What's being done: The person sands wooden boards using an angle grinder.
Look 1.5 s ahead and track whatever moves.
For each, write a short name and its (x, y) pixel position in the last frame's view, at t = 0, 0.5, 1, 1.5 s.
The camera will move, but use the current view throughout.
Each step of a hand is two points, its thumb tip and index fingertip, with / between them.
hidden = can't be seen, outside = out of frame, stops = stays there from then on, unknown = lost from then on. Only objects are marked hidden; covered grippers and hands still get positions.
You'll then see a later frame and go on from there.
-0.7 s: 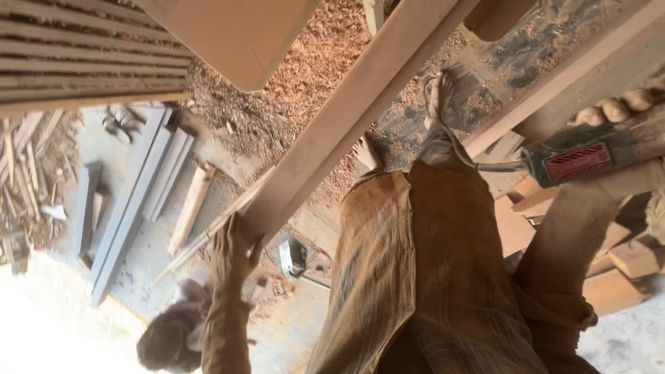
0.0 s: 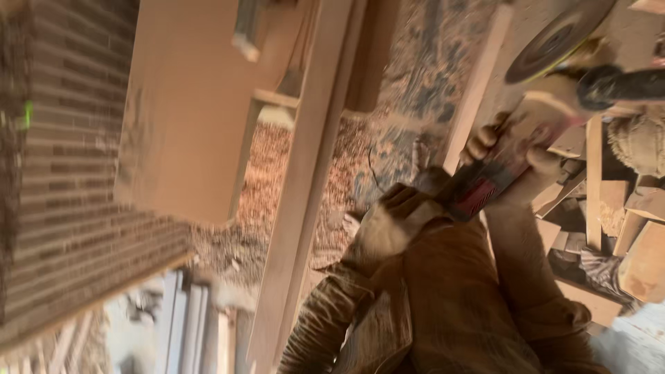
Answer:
angle grinder with sanding disc: (532, 130) (553, 68) (579, 32) outside
left hand: (449, 225)/(437, 197) (472, 171)/(471, 138) (507, 148)/(498, 98) (527, 82)/(506, 45)
right hand: (537, 153)/(502, 128) (557, 97)/(518, 71) (585, 65)/(543, 39) (553, 28)/(512, 12)

